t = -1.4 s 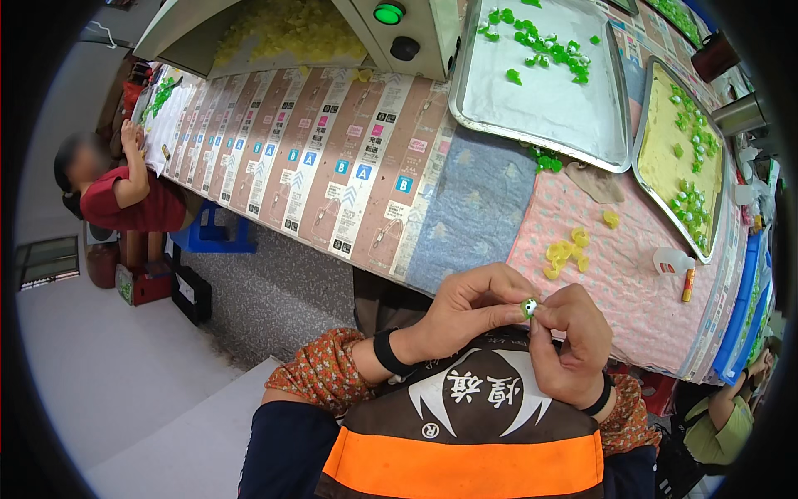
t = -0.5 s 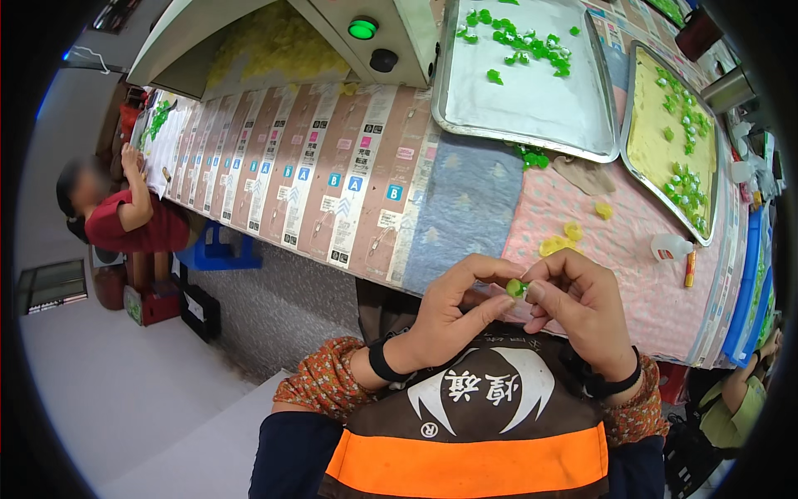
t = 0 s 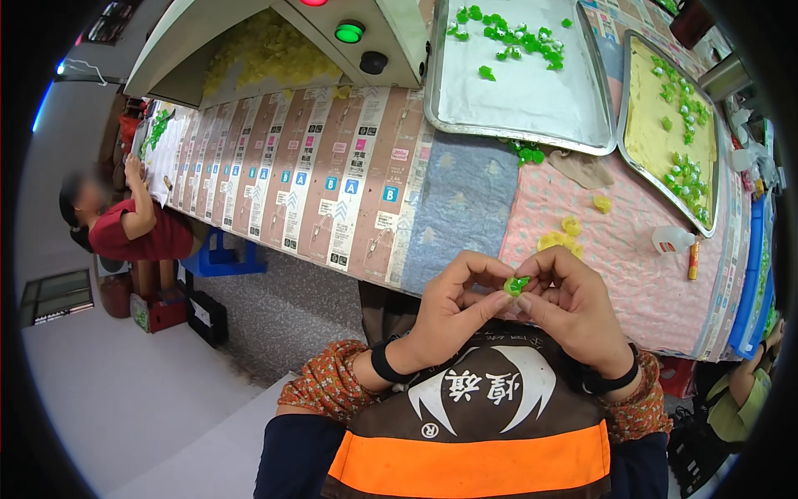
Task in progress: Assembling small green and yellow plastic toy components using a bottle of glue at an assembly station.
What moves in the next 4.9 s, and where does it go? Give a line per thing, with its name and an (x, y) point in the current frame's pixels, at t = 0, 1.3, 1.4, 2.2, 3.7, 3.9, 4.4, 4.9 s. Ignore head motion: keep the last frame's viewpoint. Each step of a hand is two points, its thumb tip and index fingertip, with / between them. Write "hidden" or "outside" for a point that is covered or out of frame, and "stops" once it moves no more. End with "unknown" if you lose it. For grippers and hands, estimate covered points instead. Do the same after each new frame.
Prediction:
green and white toy figure with yellow shell: (515, 286) (508, 302) (508, 303) (509, 312) (509, 311) (510, 311) (509, 311) (506, 300)
left hand: (503, 296)/(504, 271) (495, 304)/(497, 292) (494, 303)/(496, 293) (495, 308)/(494, 302) (498, 309)/(488, 295) unknown
right hand: (521, 295)/(522, 277) (518, 313)/(521, 300) (517, 314)/(521, 300) (517, 321)/(526, 312) (514, 321)/(525, 315) (514, 320)/(523, 315) (512, 319)/(526, 313) (517, 313)/(519, 303)

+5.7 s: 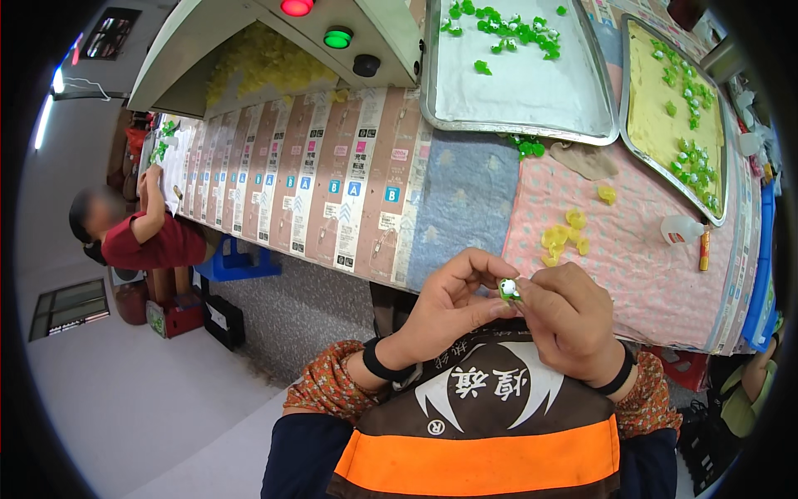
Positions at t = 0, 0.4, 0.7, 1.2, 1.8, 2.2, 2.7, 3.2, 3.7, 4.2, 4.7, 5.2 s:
green and white toy figure with yellow shell: (509, 289) (511, 285) (516, 286) (517, 289) (644, 264) (682, 235) (715, 203) stops
white glue bottle with red label: (681, 230) (681, 230) (681, 230) (681, 230) (681, 230) (681, 230) (682, 231) (702, 259) (618, 249) (587, 263) stops
small yellow plastic shell piece: (575, 218) (575, 218) (575, 218) (575, 218) (575, 218) (575, 218) (575, 218) (572, 187) (568, 261) (540, 266) (540, 269) (532, 266)
left hand: (504, 308)/(510, 273) (503, 297)/(508, 272) (500, 284)/(508, 267) (504, 300)/(507, 275) (521, 307)/(537, 255) (490, 261)/(502, 238) (549, 224)/(548, 212) (563, 185)/(564, 177) (553, 262)/(567, 245) (536, 277)/(536, 251) (534, 283)/(546, 251) (521, 282)/(533, 253)
right hand: (529, 305)/(524, 286) (528, 298)/(533, 286) (531, 295)/(535, 290) (535, 288)/(537, 295) (661, 272)/(659, 274) (720, 204)/(721, 204) (692, 250)/(693, 217) (690, 256)/(689, 231) (577, 257)/(591, 233) (549, 268)/(570, 248) (551, 268)/(567, 246) (548, 274)/(566, 252)

